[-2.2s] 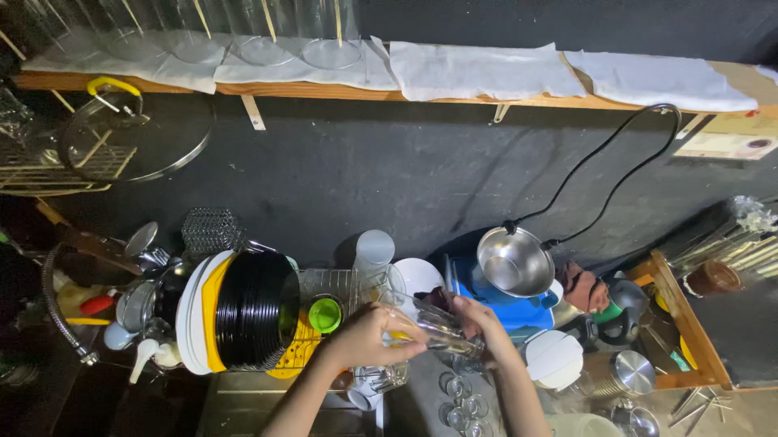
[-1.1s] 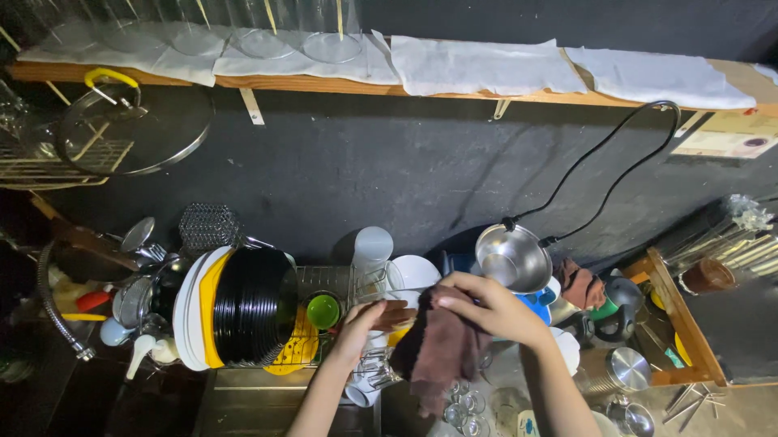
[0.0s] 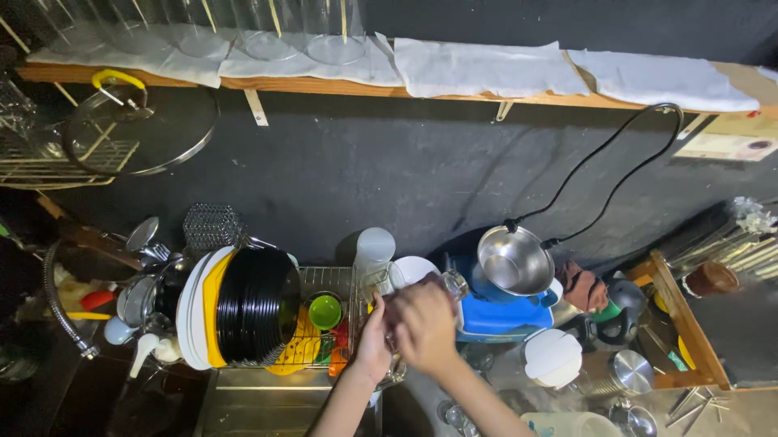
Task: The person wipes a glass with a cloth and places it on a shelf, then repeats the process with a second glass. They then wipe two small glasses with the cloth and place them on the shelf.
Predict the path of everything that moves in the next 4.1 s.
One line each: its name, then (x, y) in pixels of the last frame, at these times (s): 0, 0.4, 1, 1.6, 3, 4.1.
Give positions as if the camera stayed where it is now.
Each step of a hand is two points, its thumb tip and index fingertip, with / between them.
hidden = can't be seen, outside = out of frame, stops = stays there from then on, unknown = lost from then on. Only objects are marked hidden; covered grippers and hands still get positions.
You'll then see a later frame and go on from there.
tall clear glass: (423, 306) (416, 311) (417, 306) (412, 310) (406, 323) (421, 283)
dark brown cloth: (419, 303) (429, 291) (440, 278) (433, 292) (424, 335) (425, 292)
left hand: (375, 297)/(404, 295) (374, 294)/(420, 295) (357, 293)/(414, 297) (356, 307)/(408, 303) (374, 347)/(393, 322) (401, 303)/(408, 297)
right hand: (398, 323)/(400, 295) (432, 300)/(426, 273) (433, 290)/(426, 266) (424, 310)/(414, 284) (385, 315)/(375, 302) (447, 268)/(434, 257)

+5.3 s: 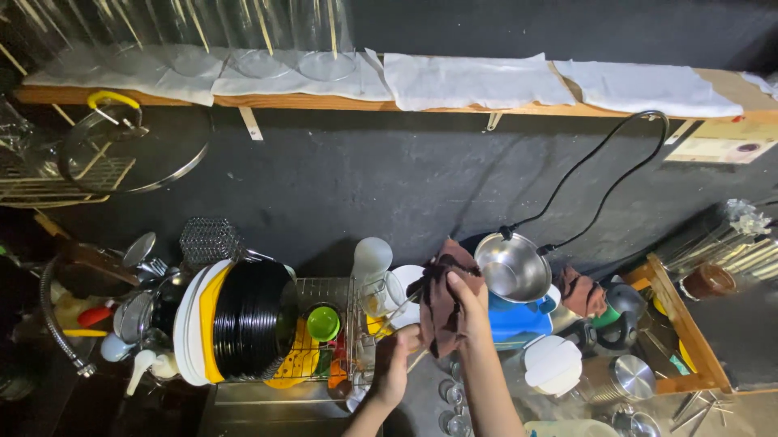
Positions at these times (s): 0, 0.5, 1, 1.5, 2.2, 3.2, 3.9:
tall clear glass: (432, 306) (424, 314) (395, 318) (369, 343) (325, 355) (405, 308) (452, 237)
dark brown cloth: (445, 295) (434, 296) (414, 298) (391, 327) (361, 343) (360, 370) (360, 370)
left hand: (400, 337)/(421, 327) (382, 318)/(409, 314) (355, 323)/(385, 319) (334, 352)/(365, 343) (286, 379)/(320, 362) (359, 333)/(364, 327) (416, 283)/(411, 222)
right hand: (453, 276)/(451, 260) (425, 287)/(428, 267) (412, 286)/(424, 267) (394, 304)/(409, 297) (359, 349)/(356, 318) (380, 345)/(403, 297) (412, 259)/(448, 201)

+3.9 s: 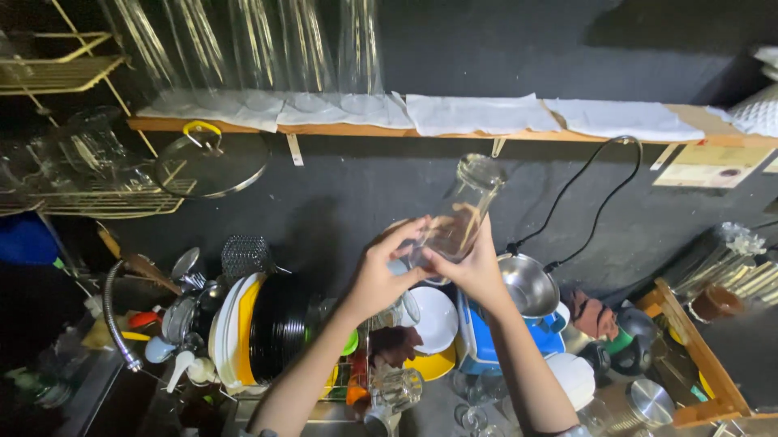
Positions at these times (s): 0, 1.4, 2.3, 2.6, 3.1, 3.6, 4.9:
tall clear glass: (457, 216) (434, 37) (422, 53) (418, 68) stops
tall clear glass: (474, 387) (474, 387) (474, 387) (474, 387) (474, 387) (474, 387) (491, 390)
left hand: (432, 270)/(426, 222) (392, 94)/(374, 36) (386, 96)/(369, 40) (391, 108)/(372, 50) (437, 222)/(432, 176) (464, 320)/(458, 296) (484, 399)/(471, 363)
right hand: (428, 255)/(455, 207) (413, 64)/(437, 40) (400, 83)/(450, 41) (406, 95)/(466, 40) (449, 188)/(482, 141) (491, 321)/(495, 301) (501, 396)/(498, 397)

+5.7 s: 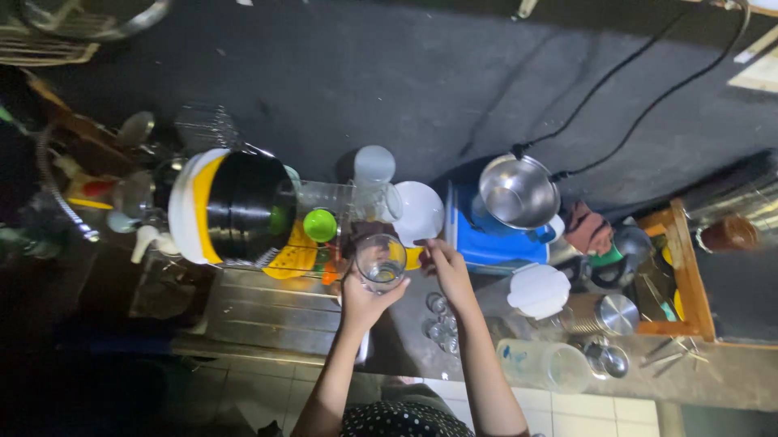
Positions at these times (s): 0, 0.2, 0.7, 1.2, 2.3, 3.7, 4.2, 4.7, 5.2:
dark brown cloth: (368, 234) (368, 234) (372, 234) (403, 220) (388, 239) (390, 253) (361, 247) (378, 258) (372, 257)
tall clear glass: (381, 261) (338, 254) (310, 250) (328, 254) (364, 254) (392, 249) (363, 242) (366, 242) (370, 241)
left hand: (406, 281)/(381, 250) (368, 273)/(343, 243) (337, 273)/(312, 238) (346, 281)/(333, 244) (373, 258)/(368, 214) (378, 210)/(388, 215) (345, 205)/(355, 209) (357, 208)/(367, 204) (365, 215)/(372, 210)
right hand: (434, 243)/(423, 252) (403, 223)/(401, 226) (381, 223)/(382, 226) (419, 231)/(421, 211) (371, 301)/(389, 252) (392, 298)/(388, 243) (383, 305)/(373, 264) (379, 314)/(380, 263) (373, 314)/(380, 256)

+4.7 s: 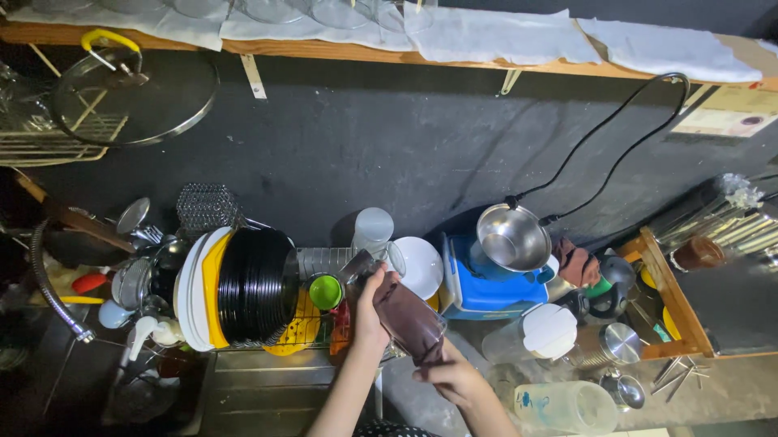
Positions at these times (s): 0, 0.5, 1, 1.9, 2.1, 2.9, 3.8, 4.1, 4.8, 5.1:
dark brown cloth: (410, 320) (403, 320) (409, 320) (425, 299) (417, 317) (413, 300) (419, 314) (437, 304) (435, 311) (434, 345)
tall clear glass: (395, 306) (397, 305) (402, 309) (417, 290) (409, 305) (401, 297) (392, 295) (403, 294) (416, 333) (410, 343)
left hand: (378, 273)/(385, 268) (385, 278)/(389, 272) (396, 273)/(391, 269) (399, 283)/(394, 261) (406, 290)/(407, 264) (395, 274)/(403, 269) (370, 269)/(370, 259) (325, 289)/(390, 263) (418, 377)/(409, 322) (433, 371)/(416, 312)
right hand: (417, 378)/(406, 324) (408, 379)/(407, 318) (406, 367)/(403, 316) (442, 346)/(433, 304) (433, 358)/(418, 317) (406, 351)/(402, 298) (418, 346)/(429, 298) (441, 322)/(446, 292) (439, 309)/(438, 298) (453, 336)/(435, 317)

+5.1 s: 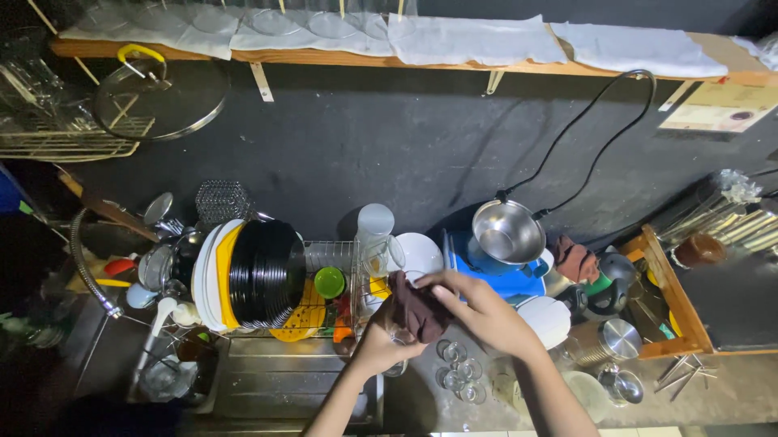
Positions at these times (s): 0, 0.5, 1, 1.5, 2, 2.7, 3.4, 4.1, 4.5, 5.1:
dark brown cloth: (417, 308) (447, 282) (466, 297) (448, 285) (456, 265) (463, 280) (457, 276) (434, 299) (458, 320) (469, 313)
tall clear glass: (404, 322) (437, 314) (458, 334) (446, 331) (450, 292) (457, 310) (440, 324) (425, 309) (442, 311) (454, 317)
left hand: (424, 346)/(411, 294) (467, 336)/(441, 302) (469, 332)/(479, 323) (443, 322)/(472, 314) (475, 311)/(451, 292) (458, 319)/(481, 318) (415, 313)/(465, 326) (404, 293)/(423, 274) (442, 313)/(399, 285) (443, 337)/(435, 326)
right hand: (433, 299)/(419, 286) (436, 268)/(451, 275) (455, 266)/(470, 279) (435, 273)/(459, 277) (433, 242)/(459, 249) (453, 243)/(454, 259) (485, 243)/(455, 248) (426, 334)/(436, 289) (474, 315)/(466, 291) (483, 305)/(476, 287)

